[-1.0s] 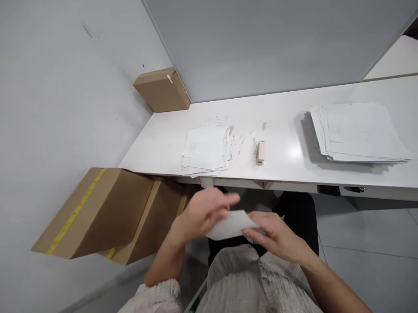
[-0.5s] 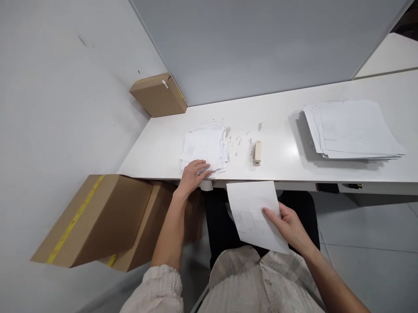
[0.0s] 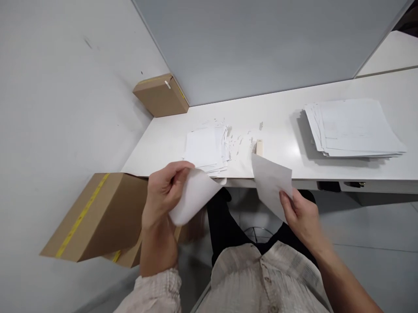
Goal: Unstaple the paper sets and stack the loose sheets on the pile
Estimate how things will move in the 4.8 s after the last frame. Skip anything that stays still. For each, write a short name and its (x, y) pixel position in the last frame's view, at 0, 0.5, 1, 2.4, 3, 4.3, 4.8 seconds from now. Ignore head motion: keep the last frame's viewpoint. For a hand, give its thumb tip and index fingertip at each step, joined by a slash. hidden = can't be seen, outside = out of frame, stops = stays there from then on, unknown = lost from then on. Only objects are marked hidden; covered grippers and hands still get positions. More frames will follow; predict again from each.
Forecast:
white paper sheet: (272, 184) (258, 187) hidden hidden hidden hidden hidden
white paper sheets: (195, 195) (247, 207) (257, 195) (276, 203) (283, 196) (341, 174) (348, 125)
left hand: (189, 170)/(193, 168) (240, 177)/(242, 180) (234, 169)/(225, 154) (251, 175)/(253, 176) (247, 163)/(260, 154) (247, 164)/(261, 154) (250, 164)/(262, 153)
right hand: (279, 196)/(274, 193) (259, 199)/(251, 205) (269, 197)/(262, 188) (288, 194)/(285, 188) (293, 188)/(290, 183) (356, 168)/(358, 163) (360, 119)/(369, 110)

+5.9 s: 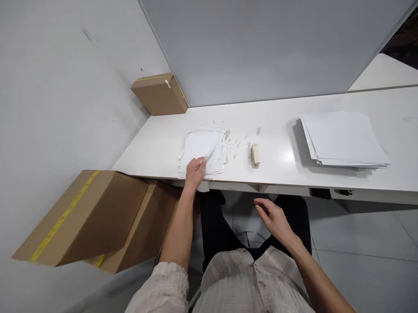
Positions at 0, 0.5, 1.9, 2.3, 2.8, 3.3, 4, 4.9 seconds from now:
white paper sheet: (204, 149) (212, 159) (303, 195) (286, 187) hidden hidden hidden hidden
white paper sheets: hidden hidden hidden (258, 207) (269, 180) (266, 155) (269, 181) (281, 197)
left hand: (204, 160)/(208, 161) (214, 179)/(215, 178) unknown
right hand: (258, 207)/(254, 202) (243, 193)/(238, 194) (316, 205)/(309, 200) (279, 205)/(267, 202) (286, 191)/(281, 183) (280, 163)/(280, 155) (283, 191)/(279, 183) (291, 198)/(288, 196)

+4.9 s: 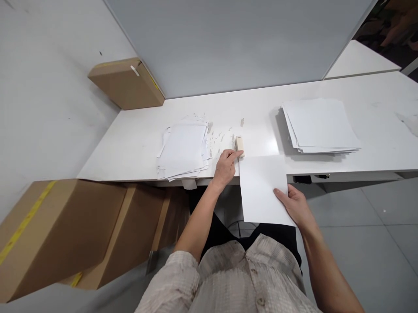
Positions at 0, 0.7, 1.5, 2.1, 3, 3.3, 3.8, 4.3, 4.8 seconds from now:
white paper sheets: (266, 190) (265, 188) (340, 109) (316, 125) stops
printed form sheet: hidden hidden hidden (183, 146) (228, 189) (229, 195) (229, 195) (239, 204) hidden
white paper sheets: hidden hidden hidden hidden (179, 145) (182, 143) (178, 146) (215, 196) (228, 197)
left hand: (230, 161)/(243, 152) (231, 160)/(243, 155) (230, 162)/(241, 149) (198, 165)/(189, 154) (193, 181)/(191, 175) (194, 163)/(188, 157) (168, 163)/(173, 170) (187, 194)/(188, 199) (207, 205)/(205, 201)
right hand: (275, 189)/(273, 187) (275, 187)/(273, 185) (354, 114)/(355, 114) (275, 182)/(273, 176) (234, 189)/(232, 185) (238, 194)/(236, 189) (238, 195)/(234, 192) (238, 192)/(233, 193) (236, 201)/(234, 195)

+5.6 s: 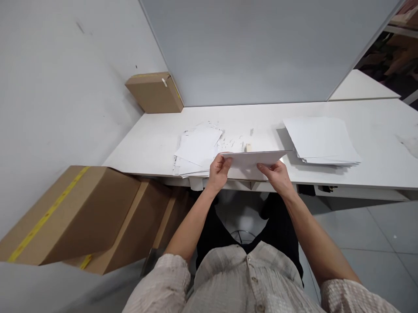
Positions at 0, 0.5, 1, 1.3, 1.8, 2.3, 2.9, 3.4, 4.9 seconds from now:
white paper sheets: (252, 162) (251, 154) (255, 191) (262, 203) (271, 196) (270, 189) (270, 189) (292, 195) (319, 139)
left hand: (232, 159)/(231, 160) (229, 154)/(226, 164) (236, 180)/(230, 190) (245, 189)/(244, 196) (240, 166)/(243, 161) (238, 164)/(250, 158) (238, 165)/(250, 160) (239, 165)/(250, 157) (189, 152)/(191, 156)
right hand: (259, 164)/(259, 158) (260, 162)/(258, 157) (267, 193)/(263, 189) (274, 201)/(270, 199) (282, 193)/(279, 191) (281, 187)/(278, 186) (281, 186)/(279, 185) (306, 188)/(303, 185) (251, 203)/(247, 199)

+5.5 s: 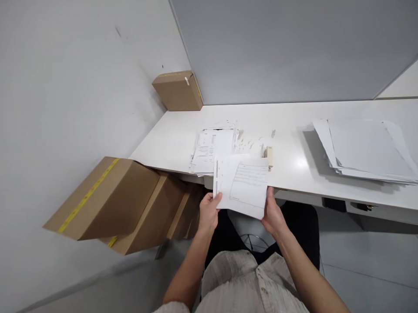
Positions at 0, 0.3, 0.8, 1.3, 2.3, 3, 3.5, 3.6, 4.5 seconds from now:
white sheet with printed symbols: (218, 180) (220, 203) (223, 191) (226, 199) hidden hidden hidden hidden hidden
white sheets with lined form: (244, 185) (247, 199) (280, 200) (271, 199) (251, 195) (272, 160) (274, 203) (273, 211) (282, 213)
left hand: (222, 193)/(218, 198) (227, 194)/(229, 192) (212, 189)/(213, 184) (215, 191)/(215, 187) (236, 196)/(241, 192) (250, 163)/(251, 156) (250, 174)/(254, 174) (251, 175)/(255, 174) unknown
right hand: (268, 186)/(254, 183) (259, 200)/(255, 199) (292, 208)/(288, 204) (283, 207)/(279, 202) (279, 203)/(283, 187) (285, 167)/(283, 162) (292, 199)/(288, 194) (289, 207)/(285, 200) (299, 210)/(297, 209)

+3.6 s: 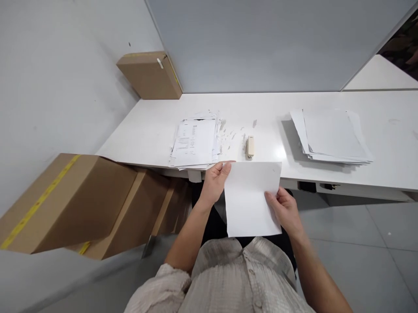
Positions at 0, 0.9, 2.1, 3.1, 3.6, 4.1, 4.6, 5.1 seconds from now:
white sheets with lined form: (253, 198) (262, 200) (268, 188) (325, 132) stops
printed sheet with punched holes: (194, 142) (194, 142) (194, 142) (194, 142) (195, 142) (195, 141) (201, 146) (237, 194)
right hand: (268, 194)/(264, 188) (277, 195)/(275, 194) (282, 183)/(282, 184) (355, 121)/(369, 120) (259, 190)/(257, 187) (247, 200)/(243, 198) (242, 186)/(232, 182) (248, 196)/(245, 193)

